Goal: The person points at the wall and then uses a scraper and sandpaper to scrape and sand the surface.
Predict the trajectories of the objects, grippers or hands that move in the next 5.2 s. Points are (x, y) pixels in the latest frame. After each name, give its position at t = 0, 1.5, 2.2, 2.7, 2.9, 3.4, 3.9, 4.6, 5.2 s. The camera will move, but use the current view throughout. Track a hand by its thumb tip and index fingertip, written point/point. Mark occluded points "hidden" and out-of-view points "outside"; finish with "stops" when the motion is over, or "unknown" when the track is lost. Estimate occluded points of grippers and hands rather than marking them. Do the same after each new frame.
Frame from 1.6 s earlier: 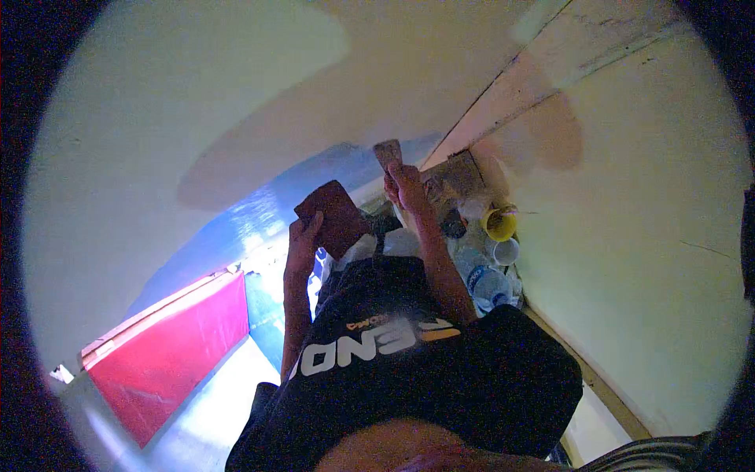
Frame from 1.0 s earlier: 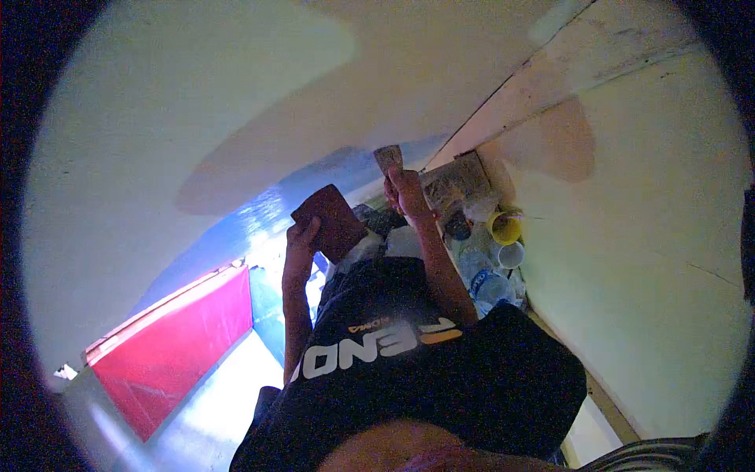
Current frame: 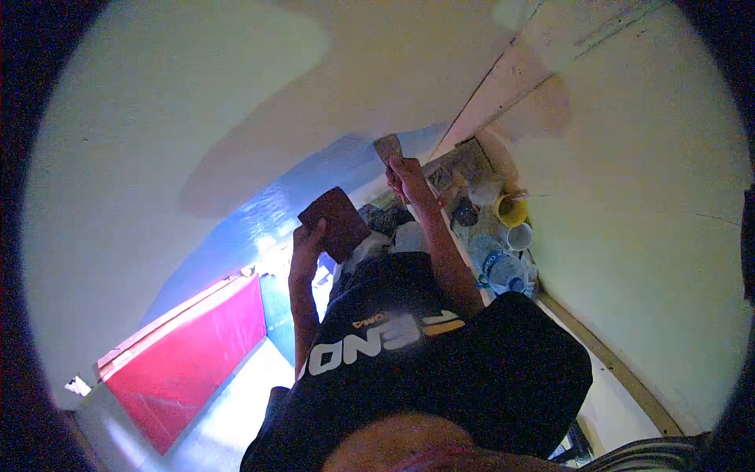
metal scraper with wooden handle: (392, 159) (394, 154) (394, 151) (390, 149) (391, 151) (390, 148) (391, 151) (388, 144) (395, 146)
left hand: (322, 222)/(327, 221) (326, 216)/(331, 211) (328, 211)/(334, 207) (332, 209)/(335, 207) (331, 206)/(335, 209) (332, 209)/(332, 210) stops

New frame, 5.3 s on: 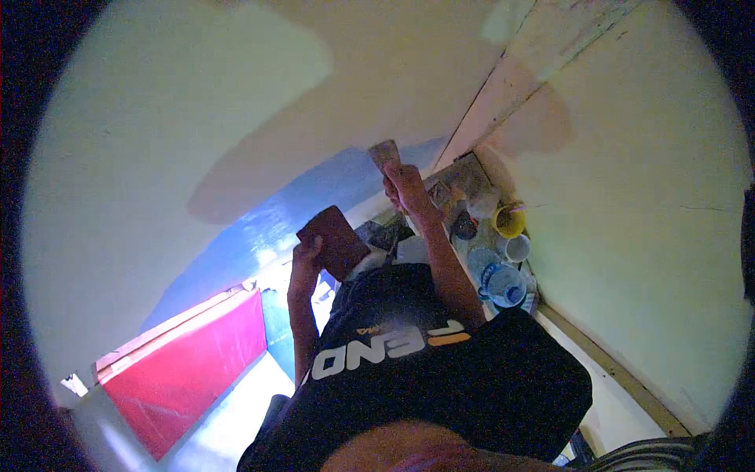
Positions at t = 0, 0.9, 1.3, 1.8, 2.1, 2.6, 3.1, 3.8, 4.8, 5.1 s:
dark red sandpaper sheet: (334, 242) (334, 241) (333, 240) (332, 243) (326, 239) (328, 240) (326, 234) (319, 239) (313, 243) (310, 239)
left hand: (322, 236)/(328, 231) (319, 235)/(325, 231) (319, 239)/(324, 234) (315, 237)/(322, 235) (311, 234)/(316, 231) (314, 236)/(320, 232) (314, 232)/(319, 227) (307, 237)/(312, 234) (298, 241)/(307, 235) (297, 237)/(305, 232)

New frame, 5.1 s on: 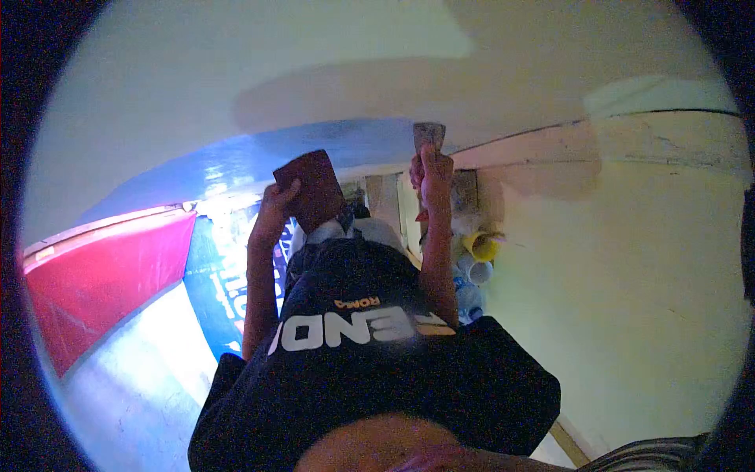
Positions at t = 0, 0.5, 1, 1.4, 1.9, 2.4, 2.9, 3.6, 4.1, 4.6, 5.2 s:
dark red sandpaper sheet: (310, 189) (311, 188) (310, 189) (312, 191) (311, 187) (311, 188) (322, 185) (319, 189) (313, 185) (313, 192) (224, 116)
metal scraper with wooden handle: (427, 147) (427, 147) (425, 145) (425, 146) (422, 148) (418, 148) (417, 149) (425, 147) (425, 143) (399, 141) (379, 202)
left hand: (300, 182)/(306, 180) (300, 187)/(305, 182) (297, 181)/(304, 179) (298, 182)/(307, 180) (298, 184)/(306, 182) (299, 186)/(307, 183) (314, 178)/(320, 176) (307, 179)/(313, 177) (299, 179)/(307, 176) (301, 188)/(309, 178) (204, 141)/(187, 135)
right hand: (426, 143)/(420, 173) (424, 145)/(418, 175) (421, 147)/(412, 177) (423, 149)/(416, 178) (417, 149)/(411, 180) (415, 148)/(410, 175) (417, 150)/(412, 174) (425, 143)/(419, 169) (421, 144)/(417, 171) (395, 148)/(395, 178) (373, 218)/(361, 226)

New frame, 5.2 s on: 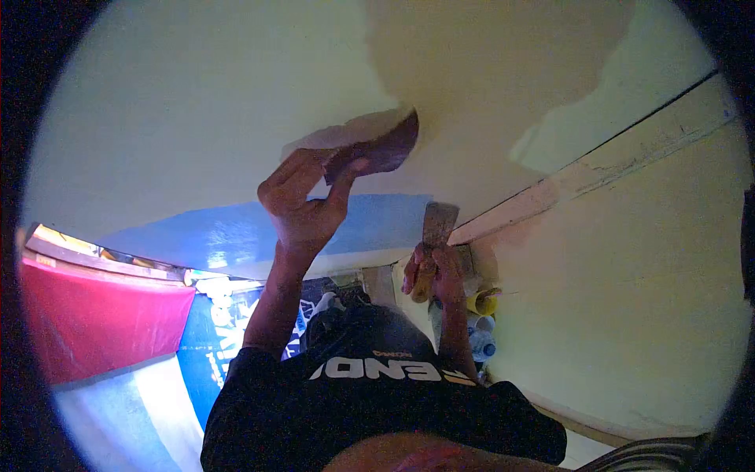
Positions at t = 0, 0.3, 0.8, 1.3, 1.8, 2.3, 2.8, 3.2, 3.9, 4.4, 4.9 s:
dark red sandpaper sheet: (375, 149) (343, 125) (298, 125) (300, 117) (304, 110) (308, 106) (302, 104) (302, 110) (331, 112) (332, 103) (324, 102)
metal scraper with wooden handle: (434, 242) (365, 208) (345, 186) (337, 179) (329, 163) (341, 175) (332, 166) (356, 194) (348, 163) (332, 147) (325, 149)
left hand: (351, 162)/(342, 153) (317, 141)/(301, 132) (265, 119)/(244, 111) (265, 113)/(243, 111) (269, 110)/(248, 108) (273, 105)/(252, 102) (266, 107)/(245, 104) (265, 107)/(243, 104) (306, 161)/(274, 119) (301, 155)/(278, 107) (300, 153)/(273, 105)
right hand: (432, 252)/(418, 264) (370, 224)/(357, 240) (346, 197)/(335, 215) (336, 190)/(328, 207) (328, 178)/(317, 197) (335, 181)/(329, 206) (332, 172)/(325, 203) (362, 201)/(346, 213) (337, 168)/(340, 162) (324, 149)/(326, 161) (319, 152)/(316, 173)

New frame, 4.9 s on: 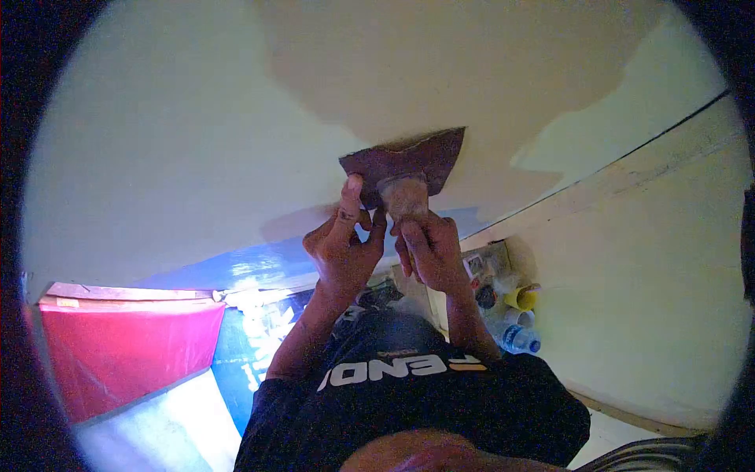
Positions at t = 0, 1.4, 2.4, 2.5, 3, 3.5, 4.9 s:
dark red sandpaper sheet: (403, 164) (400, 172) (413, 170) (413, 170) (414, 171) (411, 177) (399, 172)
metal scraper with wooden handle: (407, 212) (448, 234) (421, 225) (423, 228) (429, 214) (425, 242) (413, 221)
left hand: (378, 214)/(352, 174) (376, 214)/(350, 179) (379, 217)/(360, 181) (379, 217)/(361, 180) (383, 220)/(364, 183) (375, 220)/(357, 185) (381, 224)/(354, 186)
right hand: (405, 219)/(398, 234) (463, 242)/(427, 248) (411, 238)/(415, 259) (411, 242)/(419, 266) (421, 226)/(423, 253) (416, 251)/(426, 275) (405, 241)/(415, 267)

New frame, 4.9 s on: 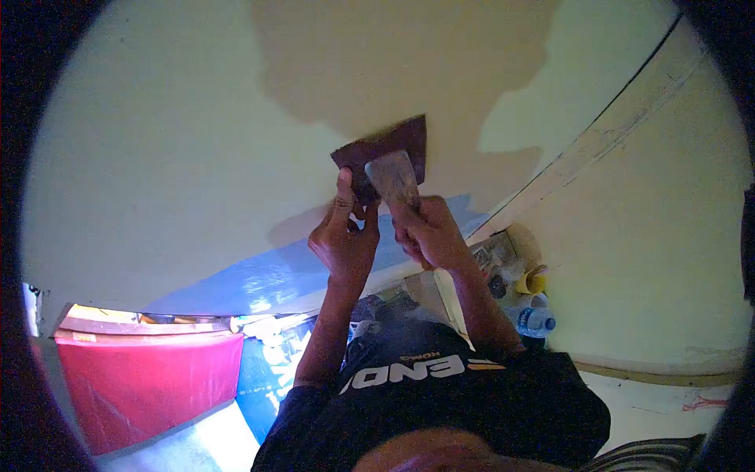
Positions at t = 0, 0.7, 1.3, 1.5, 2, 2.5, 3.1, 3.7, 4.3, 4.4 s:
metal scraper with wooden handle: (398, 192) (402, 200) (406, 200) (403, 205) (405, 178) (416, 183) (395, 189) (401, 180) (422, 216) (421, 204)
right hand: (393, 209)/(407, 235) (396, 215)/(411, 241) (400, 209)/(413, 232) (397, 210)/(407, 235) (398, 189)/(411, 217) (409, 193)/(423, 218) (392, 205)/(406, 226) (399, 197)/(412, 220) (418, 225)/(432, 242) (413, 220)/(430, 239)

